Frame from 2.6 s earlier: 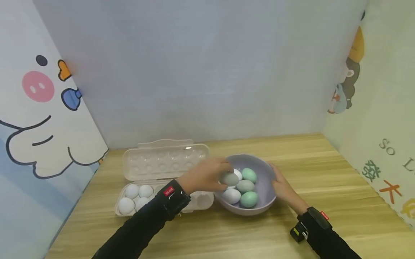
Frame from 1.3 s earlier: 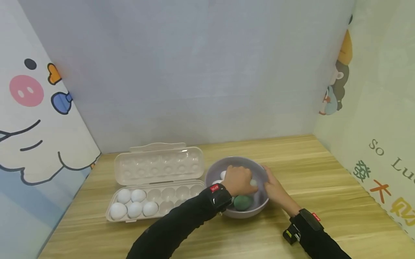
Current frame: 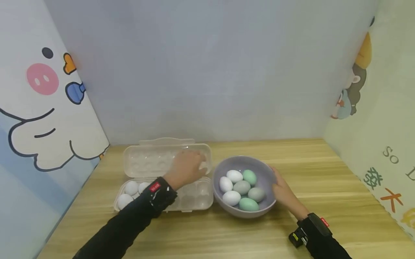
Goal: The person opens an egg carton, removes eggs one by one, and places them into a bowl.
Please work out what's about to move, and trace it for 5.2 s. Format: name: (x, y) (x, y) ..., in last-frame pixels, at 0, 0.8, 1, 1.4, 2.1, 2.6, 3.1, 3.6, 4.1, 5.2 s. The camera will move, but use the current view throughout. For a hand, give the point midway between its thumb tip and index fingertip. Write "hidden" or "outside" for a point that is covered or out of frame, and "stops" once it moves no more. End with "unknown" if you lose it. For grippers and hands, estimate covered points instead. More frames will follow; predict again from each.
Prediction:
white egg: hidden (155, 203) (155, 203) (156, 198) (177, 181) (218, 171) (233, 176) (238, 179) (240, 182) (239, 184)
left hand: (203, 163) (161, 197) (160, 197) (158, 191) (176, 182) (214, 171) (230, 174) (234, 176) (235, 179) (186, 173)

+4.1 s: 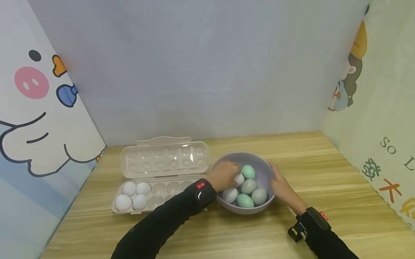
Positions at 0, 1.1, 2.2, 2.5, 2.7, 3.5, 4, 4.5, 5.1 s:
white egg: (143, 189) (143, 189) (144, 187) (147, 177) (159, 170) (176, 175) (195, 167) (221, 166) (231, 170)
left hand: (233, 176) (183, 172) (145, 186) (149, 177) (161, 170) (177, 175) (195, 165) (220, 163) (228, 171)

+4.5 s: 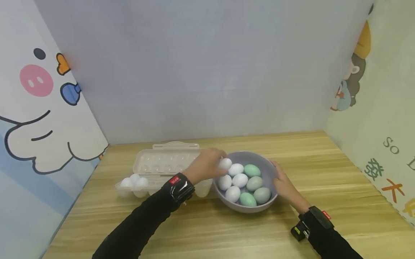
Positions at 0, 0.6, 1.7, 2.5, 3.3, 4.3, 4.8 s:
white egg: (225, 165) (235, 169) stops
white egg: (141, 184) (141, 184) (141, 184) (140, 182) (167, 157) (256, 166) (257, 173)
left hand: (223, 162) (232, 171) (202, 162) (142, 183) (169, 157) (250, 166) (251, 172)

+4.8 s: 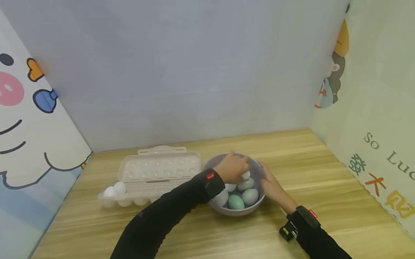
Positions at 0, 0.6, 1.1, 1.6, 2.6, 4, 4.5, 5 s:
white egg: (110, 193) (110, 193) (110, 193) (111, 192) (113, 190) (213, 178) (223, 184) (225, 185)
left hand: (239, 173) (238, 171) (196, 160) (129, 176) (114, 190) (212, 174) (221, 184) (222, 183)

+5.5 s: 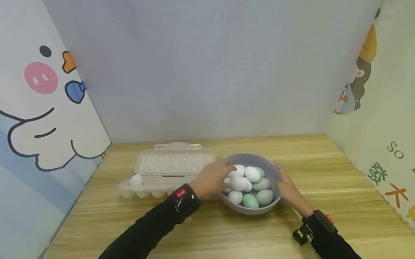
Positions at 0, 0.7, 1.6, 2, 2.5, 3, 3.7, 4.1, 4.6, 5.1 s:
white egg: (137, 181) hidden (137, 179) (137, 174) (147, 165) (191, 161) (254, 177) (262, 185) (261, 188) (257, 189)
left hand: (229, 175) (146, 168) (138, 180) (139, 176) (150, 165) (189, 163) (244, 177) (251, 185) (251, 187) (248, 188)

